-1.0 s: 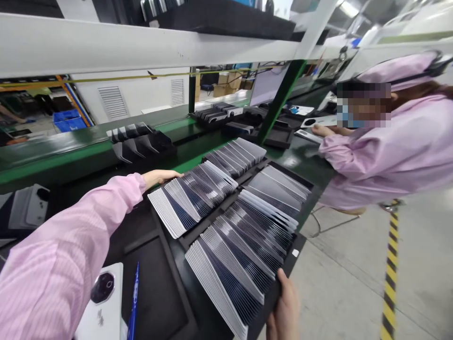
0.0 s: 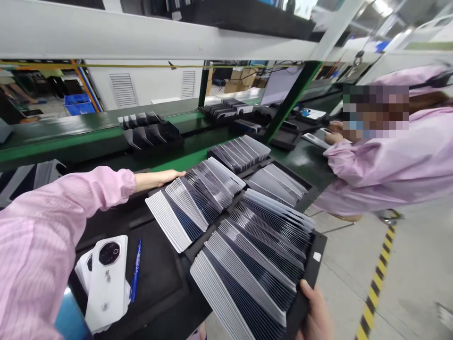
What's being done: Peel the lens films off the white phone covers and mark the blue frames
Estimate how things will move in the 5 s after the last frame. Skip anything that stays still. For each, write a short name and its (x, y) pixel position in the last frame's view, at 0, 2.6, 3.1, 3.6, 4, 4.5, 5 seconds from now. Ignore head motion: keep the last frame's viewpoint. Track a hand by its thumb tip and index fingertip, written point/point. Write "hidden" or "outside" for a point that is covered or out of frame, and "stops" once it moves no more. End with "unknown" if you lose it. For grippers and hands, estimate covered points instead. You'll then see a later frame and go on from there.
stack of blue-filmed phone frames: (71, 319) (69, 320) (51, 292) (37, 271) outside outside (65, 237)
blue pen: (136, 270) (151, 252) (111, 277) (9, 339) (11, 318) (83, 288) (140, 264)
left hand: (191, 172)/(185, 184) outside unknown

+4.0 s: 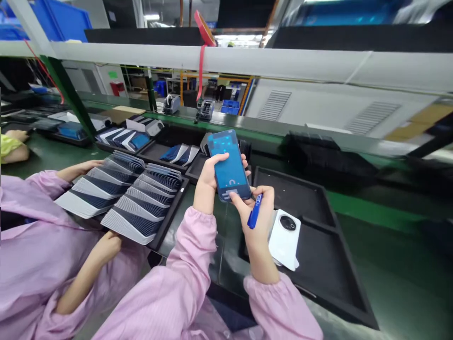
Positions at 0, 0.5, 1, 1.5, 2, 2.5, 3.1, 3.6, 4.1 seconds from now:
stack of blue-filmed phone frames: (229, 165) (224, 165) (253, 188) (227, 208) (218, 195) (217, 192) (218, 191) (226, 190) (233, 170)
blue pen: (256, 210) (300, 232) (356, 259) (313, 219) (260, 253) (232, 246) (227, 240) (240, 198) (338, 210)
left hand: (227, 155)/(239, 152) (203, 143)/(238, 147) (246, 157)/(266, 164) (221, 184)/(242, 195) (207, 179)/(231, 186) (209, 176)/(232, 184) (210, 177)/(233, 184) (217, 179)/(237, 181) (220, 152)/(252, 157)

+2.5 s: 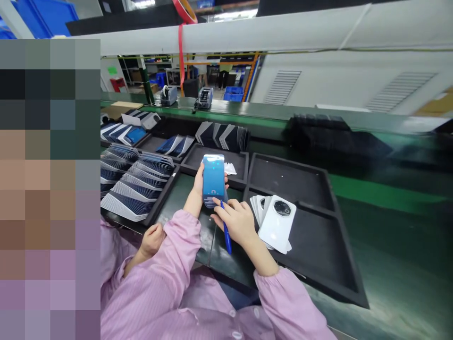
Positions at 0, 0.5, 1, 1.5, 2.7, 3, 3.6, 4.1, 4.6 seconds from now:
stack of blue-filmed phone frames: (214, 180) (214, 179) (221, 178) (227, 155) (229, 147) (229, 147) (227, 149) (229, 151) (263, 166)
blue pen: (226, 230) (220, 224) (233, 184) (323, 187) (278, 192) (277, 193) (277, 194) (302, 186) (302, 184)
left hand: (202, 164)/(225, 170) (203, 165)/(226, 170) (211, 166)/(231, 168) (208, 138)/(240, 140) (207, 130)/(242, 134) (207, 131)/(242, 135) (205, 131)/(241, 135) (208, 131)/(243, 134) (249, 143)/(274, 152)
right hand: (213, 211)/(215, 212) (211, 202)/(213, 202) (215, 174)/(227, 176) (266, 158)/(255, 163) (234, 181)/(239, 188) (233, 181)/(237, 189) (233, 182)/(239, 189) (260, 170)/(258, 174) (268, 162)/(279, 149)

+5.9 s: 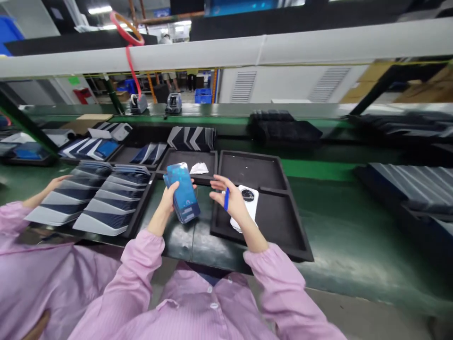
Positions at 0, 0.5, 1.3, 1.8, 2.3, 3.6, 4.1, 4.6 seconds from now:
stack of blue-filmed phone frames: (182, 193) (198, 188) (190, 191) (197, 194) (196, 197) stops
blue pen: (226, 198) (209, 179) (199, 189) (193, 155) (195, 145) (158, 150) (177, 151) (165, 148)
left hand: (181, 178)/(185, 176) (190, 175)/(198, 177) (182, 176)/(195, 175) (191, 175)/(202, 181) (193, 177)/(201, 182) (193, 181)/(203, 189) (194, 181)/(204, 187) (192, 178)/(201, 186)
right hand: (205, 192)/(212, 177) (194, 179)/(198, 178) (187, 189)/(193, 176) (184, 153)/(187, 156) (188, 140)/(191, 138) (155, 149)/(157, 146) (169, 152)/(172, 151) (159, 152)/(161, 151)

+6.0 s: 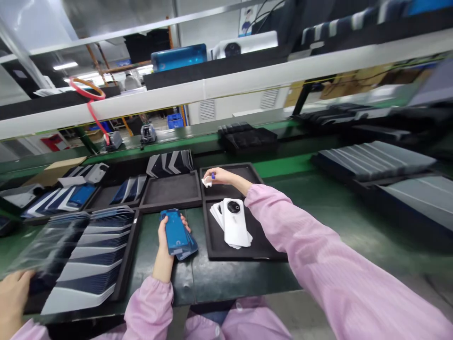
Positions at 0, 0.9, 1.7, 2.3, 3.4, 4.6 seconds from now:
stack of blue-filmed phone frames: (178, 234) (180, 219) (203, 200) (201, 203) (165, 198) (195, 203)
blue pen: (213, 176) (322, 179) (225, 196) (227, 190) hidden (238, 179)
small pile of white film scraps: (207, 181) (298, 187) stops
small bunch of blue-filmed phone frames: hidden hidden hidden (208, 181) hidden (221, 177)
left hand: (171, 216)/(180, 216) (169, 200)/(187, 197) (194, 188)/(206, 185) (201, 187)/(207, 187) (152, 182)/(158, 186) (192, 185)/(203, 180)
right hand: (201, 176)/(202, 177) (291, 168)/(282, 163) (203, 194)/(210, 181) (207, 187)/(214, 181) unknown

